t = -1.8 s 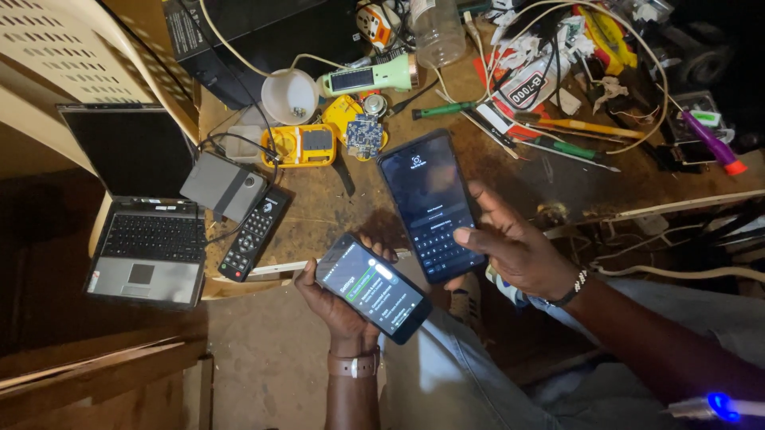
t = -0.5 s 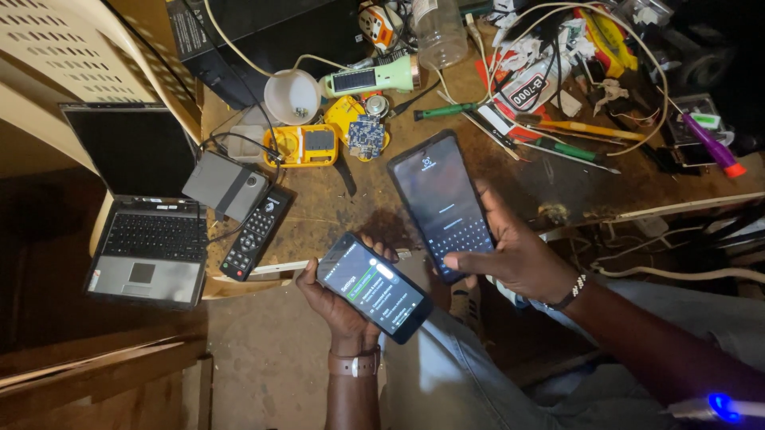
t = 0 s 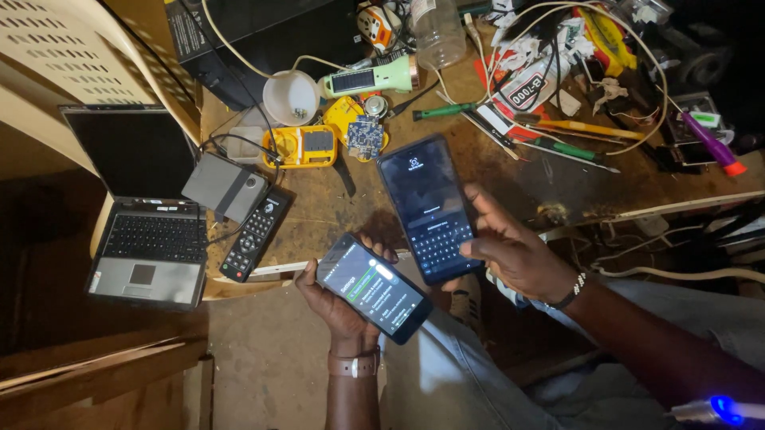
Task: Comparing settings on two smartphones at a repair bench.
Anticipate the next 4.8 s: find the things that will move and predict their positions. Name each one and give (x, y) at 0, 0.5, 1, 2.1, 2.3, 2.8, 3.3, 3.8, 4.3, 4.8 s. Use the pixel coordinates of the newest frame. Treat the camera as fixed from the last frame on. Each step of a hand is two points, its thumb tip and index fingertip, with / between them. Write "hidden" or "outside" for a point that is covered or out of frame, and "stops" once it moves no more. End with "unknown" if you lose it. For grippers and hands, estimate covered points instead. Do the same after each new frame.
larger black smartphone: (432, 209) (424, 215) (424, 213) (448, 200) (449, 202) (435, 203) (433, 207) stops
right hand: (455, 246)/(457, 175) (465, 264)/(454, 186) (460, 262)/(452, 186) (446, 255)/(463, 166) (448, 252)/(464, 171) (454, 235)/(456, 160) (458, 249)/(443, 171) (467, 271)/(440, 186) (462, 259)/(437, 177) (449, 251)/(437, 170)

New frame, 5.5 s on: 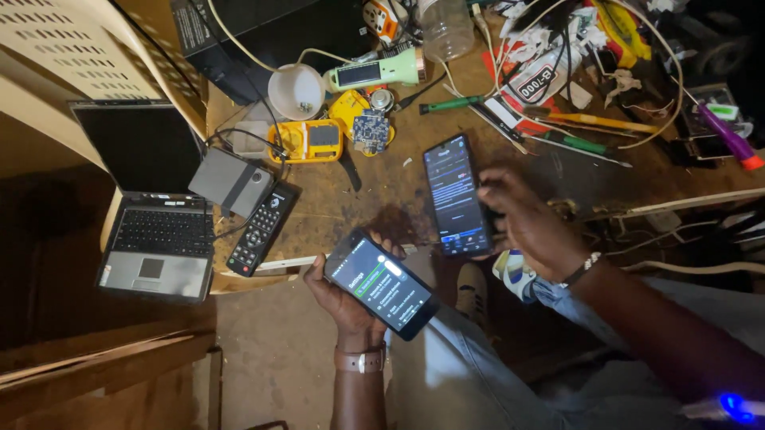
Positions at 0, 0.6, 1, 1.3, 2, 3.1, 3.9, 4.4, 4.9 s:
smaller black smartphone showing settings: (381, 284) (377, 283) (379, 284) (379, 282) (415, 296) (422, 299) stops
left hand: (319, 255)/(369, 235) (311, 258)/(360, 242) (315, 257)/(360, 242) (316, 256)/(366, 240) (357, 260)/(407, 245) (369, 258)/(420, 245) stops
right hand: (481, 190)/(479, 179) (452, 295)/(442, 286) (459, 316)/(436, 293) (494, 210)/(474, 178) (498, 174)/(484, 168) (493, 179)/(481, 176) (489, 186)/(474, 176) stops

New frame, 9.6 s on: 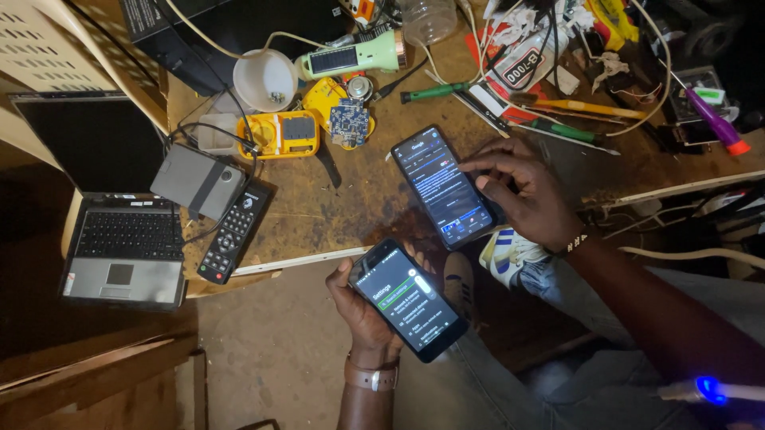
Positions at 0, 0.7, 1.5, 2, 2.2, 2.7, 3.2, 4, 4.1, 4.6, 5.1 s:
smaller black smartphone showing settings: (409, 300) (409, 300) (408, 300) (403, 299) (403, 298) (383, 288) stops
left hand: (346, 261)/(400, 249) (347, 261)/(394, 249) (348, 260)/(390, 250) (341, 258)/(391, 244) (342, 258)/(396, 243) (318, 255)/(371, 236) (316, 255)/(375, 235) (319, 255)/(380, 236) (319, 256)/(376, 238) (318, 254)/(366, 234) (327, 253)/(373, 237)
right hand: (479, 179)/(461, 169) (479, 180)/(461, 169) (478, 181)/(461, 168) (478, 180)/(461, 168) (478, 180)/(461, 167) (460, 207)/(443, 184) (448, 293)/(413, 273) (450, 299)/(415, 286) (441, 311)/(411, 294) (440, 327)/(403, 310) (433, 321)/(395, 301)

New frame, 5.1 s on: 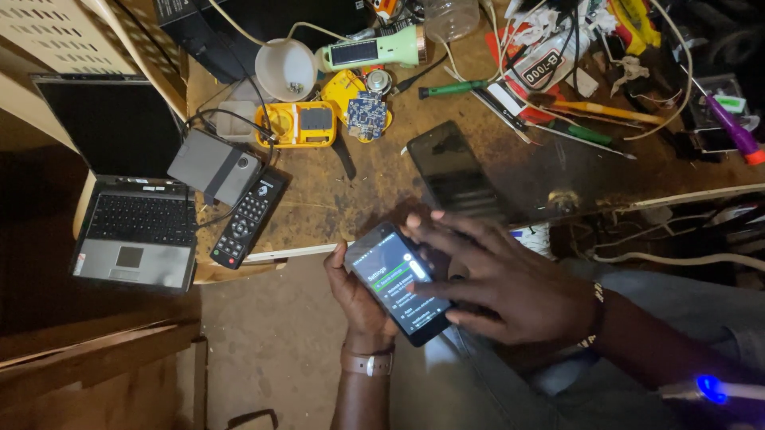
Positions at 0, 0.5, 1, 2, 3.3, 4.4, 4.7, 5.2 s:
larger black smartphone: (452, 179) (452, 179) (452, 179) (452, 179) (452, 179) (452, 179) (449, 182) (500, 153)
left hand: (342, 244)/(388, 231) (343, 246)/(399, 229) (344, 245)/(384, 237) (340, 243)/(400, 228) (342, 243)/(399, 231) (349, 243)/(405, 231) (343, 244)/(401, 229) (330, 246)/(390, 226)
right hand: (446, 316)/(410, 294) (455, 295)/(419, 266) (456, 301)/(419, 278) (455, 300)/(416, 269) (462, 288)/(426, 254) (496, 214)/(484, 165) (438, 229)/(483, 149) (493, 188)/(485, 136)

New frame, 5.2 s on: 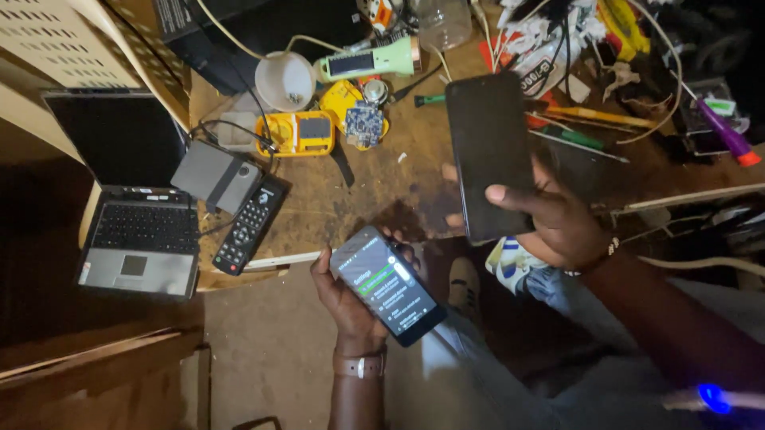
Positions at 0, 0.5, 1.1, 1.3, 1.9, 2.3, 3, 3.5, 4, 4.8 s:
larger black smartphone: (490, 158) (476, 173) (465, 181) (458, 193) (442, 174) (423, 164) (404, 173) (403, 177) (396, 172) (395, 176)
smaller black smartphone showing settings: (388, 285) (389, 287) (386, 285) (383, 285) (342, 283) (341, 283) (339, 283) (340, 281) (340, 279) (328, 266)
left hand: (328, 250)/(386, 230) (325, 251)/(380, 233) (328, 250)/(380, 231) (320, 251)/(381, 232) (270, 262)/(325, 228) (272, 257)/(326, 231) (269, 260)/(325, 235) (272, 256)/(327, 231) (269, 260)/(329, 238) (267, 254)/(319, 210)
right hand: (484, 192)/(476, 141) (514, 164)/(455, 179) (471, 240)/(460, 160) (475, 205)/(457, 162) (473, 162)/(420, 172) (466, 149)/(401, 165) (428, 210)/(405, 151) (443, 183)/(389, 180) (411, 227)/(412, 155) (418, 204)/(409, 159)

